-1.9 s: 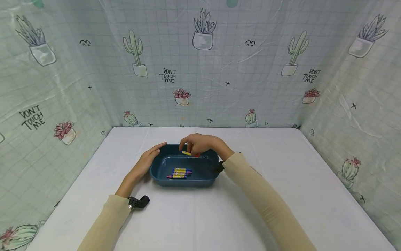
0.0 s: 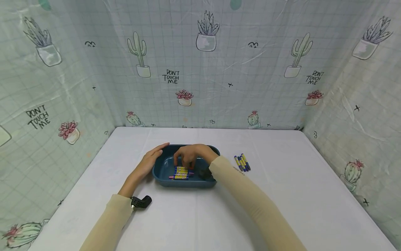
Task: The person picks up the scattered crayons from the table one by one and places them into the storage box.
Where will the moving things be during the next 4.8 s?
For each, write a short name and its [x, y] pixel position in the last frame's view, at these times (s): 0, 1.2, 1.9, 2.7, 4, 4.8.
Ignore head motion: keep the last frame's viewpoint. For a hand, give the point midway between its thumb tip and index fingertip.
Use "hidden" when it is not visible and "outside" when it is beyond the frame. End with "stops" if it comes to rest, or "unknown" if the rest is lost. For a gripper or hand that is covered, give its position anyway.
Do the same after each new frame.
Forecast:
right hand: [178, 168] [179, 168] [183, 161] [205, 149] [241, 153] [243, 157]

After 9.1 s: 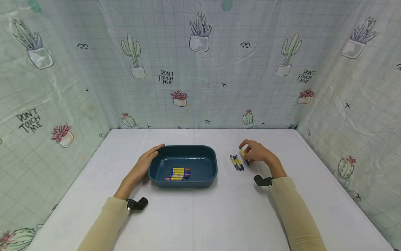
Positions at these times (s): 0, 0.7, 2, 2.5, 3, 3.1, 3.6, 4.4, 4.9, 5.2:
black crayon with yellow wrapper: [244, 156] [244, 155] [235, 145] [222, 140] [206, 139] [202, 140] [187, 153] [181, 162] stops
right hand: [241, 153] [240, 151] [230, 142] [217, 137] [200, 138] [196, 139] [181, 152] [175, 162] [174, 165] [175, 166]

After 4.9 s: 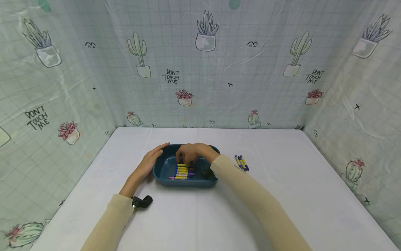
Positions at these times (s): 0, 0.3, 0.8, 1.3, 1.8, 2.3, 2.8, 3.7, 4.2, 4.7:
right hand: [179, 165] [180, 166] [180, 166] [180, 166] [183, 161] [200, 149] [223, 148] [244, 156] stops

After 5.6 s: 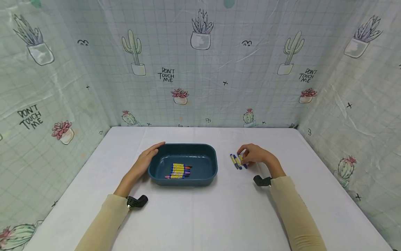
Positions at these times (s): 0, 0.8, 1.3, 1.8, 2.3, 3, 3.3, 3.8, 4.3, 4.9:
dark crayon with yellow wrapper: [242, 160] [244, 158] [245, 158] [245, 156] [244, 155] [242, 153] [241, 152] [236, 148] [228, 143] [218, 142]
right hand: [238, 159] [240, 156] [241, 155] [241, 154] [240, 152] [238, 150] [237, 150] [232, 147] [223, 141] [213, 141]

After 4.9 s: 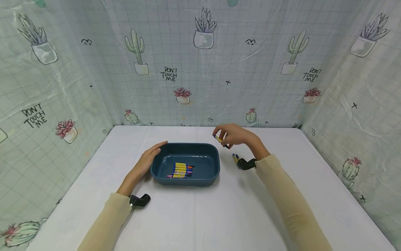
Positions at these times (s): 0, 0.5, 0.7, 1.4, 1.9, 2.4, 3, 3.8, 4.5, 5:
dark crayon with yellow wrapper: [221, 142] [207, 143] [203, 146] [188, 156] [184, 161] stops
right hand: [215, 141] [203, 143] [198, 145] [183, 155] [179, 160] [178, 161] [178, 163] [178, 163] [183, 154] [206, 145]

